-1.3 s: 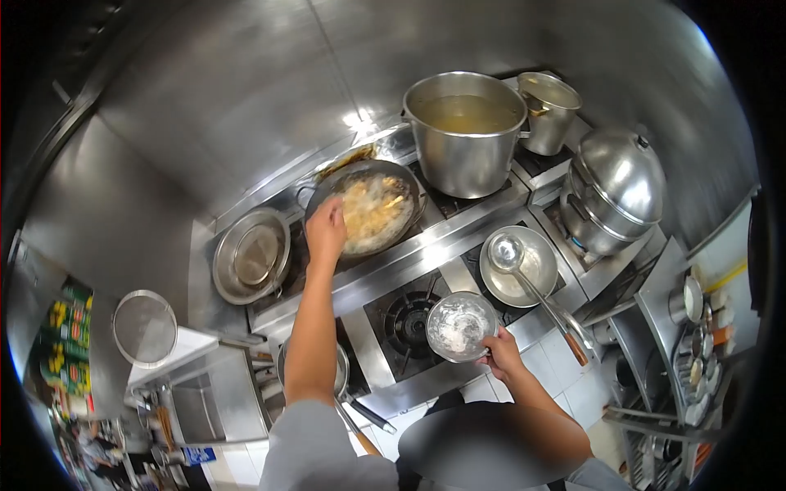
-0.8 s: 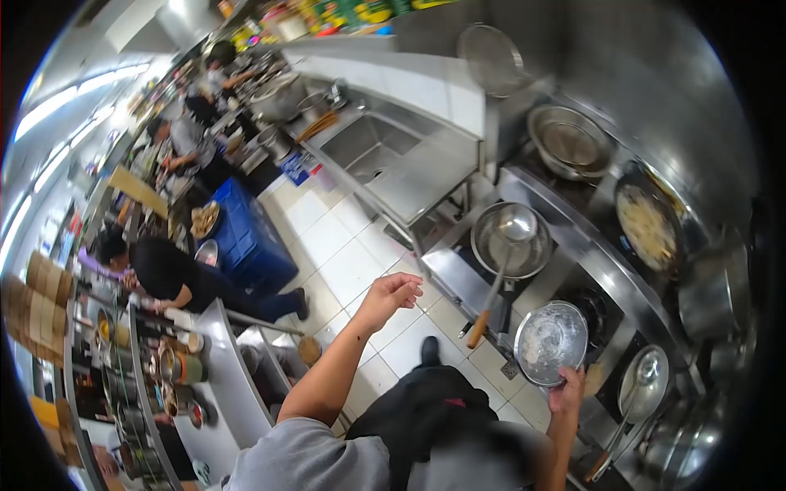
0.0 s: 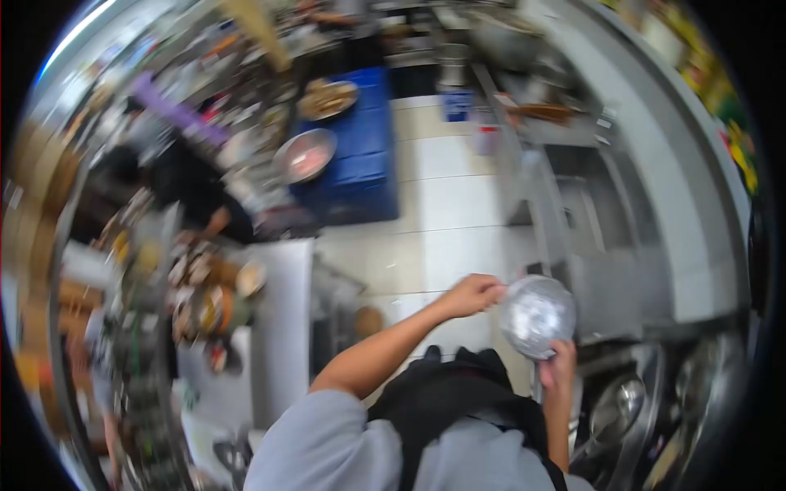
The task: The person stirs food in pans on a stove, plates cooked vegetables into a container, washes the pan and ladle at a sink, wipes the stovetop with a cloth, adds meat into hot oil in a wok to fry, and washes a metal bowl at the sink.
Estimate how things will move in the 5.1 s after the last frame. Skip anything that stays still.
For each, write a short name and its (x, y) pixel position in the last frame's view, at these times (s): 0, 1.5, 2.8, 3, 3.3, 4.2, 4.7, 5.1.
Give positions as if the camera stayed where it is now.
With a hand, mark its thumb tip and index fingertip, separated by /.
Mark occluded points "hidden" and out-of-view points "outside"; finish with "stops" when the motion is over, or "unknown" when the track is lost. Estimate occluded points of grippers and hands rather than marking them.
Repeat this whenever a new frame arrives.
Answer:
small metal bowl: (538, 317) (441, 116) (506, 128) (510, 131) (514, 129) (504, 146) (498, 149) (494, 158)
gray scouring sponge: hidden (541, 78) (613, 292) (617, 239) (638, 277) (608, 253) (592, 265) (600, 259)
left hand: (501, 288)/(501, 291) (423, 113)/(418, 114) (493, 115)/(488, 111) (497, 117)/(491, 115) (499, 115)/(494, 115) (487, 132)/(479, 130) (482, 137)/(477, 136) (479, 146)/(475, 145)
right hand: (552, 340)/(554, 318) (546, 75)/(543, 70) (612, 287)/(623, 302) (611, 242)/(623, 248) (635, 266)/(647, 272) (597, 257)/(603, 256) (588, 262)/(590, 265) (596, 255)/(598, 257)

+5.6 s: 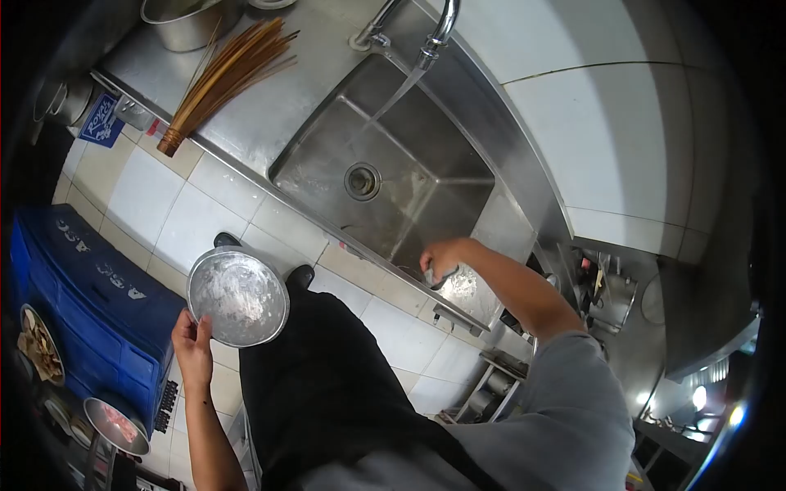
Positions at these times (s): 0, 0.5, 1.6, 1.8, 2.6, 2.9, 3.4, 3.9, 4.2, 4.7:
small metal bowl: (238, 297) (230, 302) (231, 294) (232, 289) (236, 277) (227, 287) (188, 280) (155, 275) (222, 256) (423, 202)
gray scouring sponge: (438, 273) (405, 224) (444, 177) (484, 182) (397, 105) (423, 175) (401, 149) (236, 13) (204, 29) (204, 29)
left hand: (205, 312)/(207, 319) (207, 321)/(210, 327) (206, 314)/(208, 315) (206, 309)/(208, 311) (213, 298)/(216, 298) (206, 315)/(206, 310) (168, 322)/(174, 317) (131, 314)/(135, 302) (172, 261)/(171, 239) (388, 177)/(392, 159)
right hand: (434, 274)/(425, 266) (408, 226)/(406, 224) (437, 189)/(441, 187) (473, 187)/(474, 182) (403, 105)/(408, 102) (406, 168)/(413, 162) (394, 144)/(408, 137) (244, 2)/outside (415, 179)/(412, 181) (453, 176)/(456, 170)

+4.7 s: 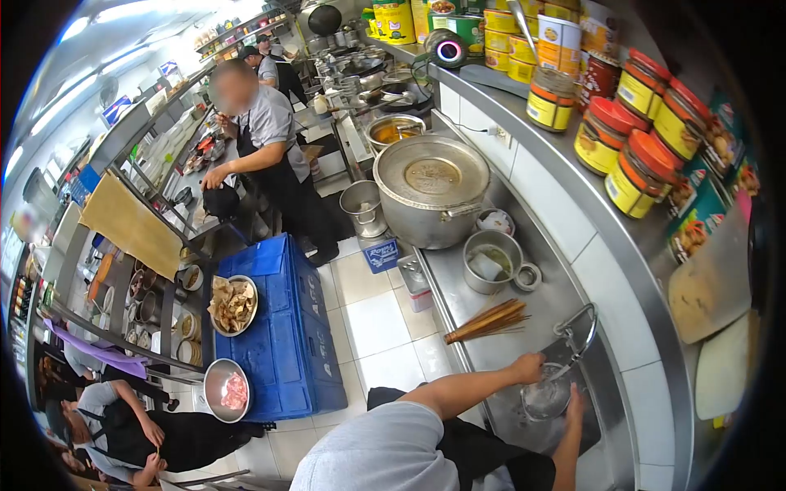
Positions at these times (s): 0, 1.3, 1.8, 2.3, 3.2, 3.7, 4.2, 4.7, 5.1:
small metal bowl: (548, 392) (541, 394) (542, 401) (555, 418) hidden hidden hidden (541, 399) (536, 385)
left hand: (535, 368)/(541, 361) (536, 410)/(546, 399) (570, 374)/(571, 381) (554, 420)/(562, 415) (555, 386)/(555, 384) (557, 384)/(558, 382) (556, 383)/(557, 380) (548, 396)/(548, 391) (536, 407)/(539, 403)
right hand: (569, 383)/(574, 383) (552, 373)/(555, 372) (563, 399)/(566, 386) (572, 399)/(568, 396) (552, 369)/(547, 368) (564, 371)/(551, 368) (561, 362)/(545, 367) (556, 380)/(546, 388) (547, 382)/(543, 384)

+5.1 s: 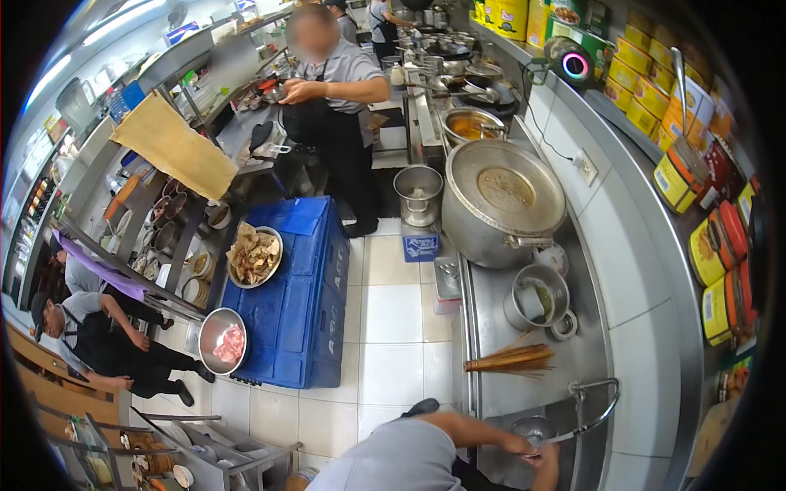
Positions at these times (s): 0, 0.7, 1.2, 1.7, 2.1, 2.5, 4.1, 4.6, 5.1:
small metal bowl: (532, 436) (531, 447) (546, 443) (539, 447) (539, 468) (528, 463) (521, 474) outside (464, 485)
chrome faucet handle: (580, 395) (580, 395) (580, 395) (580, 395) (566, 408) (578, 396) (580, 402) (580, 402) hidden
left hand: (524, 458)/(527, 455) (515, 447)/(523, 440) (555, 436)/(561, 425) (530, 463)/(543, 455) (547, 419)/(558, 410) (581, 400)/(576, 401) (567, 299)/(576, 234) (399, 462)/(400, 453) outside/(374, 483)
right hand: (542, 435)/(537, 435) (558, 438)/(562, 435) (569, 433)/(560, 427) (553, 451)/(538, 450) (537, 479)/(556, 477) (529, 474)/(546, 465) (519, 479)/(527, 474) outside/(509, 489) outside/(493, 488)

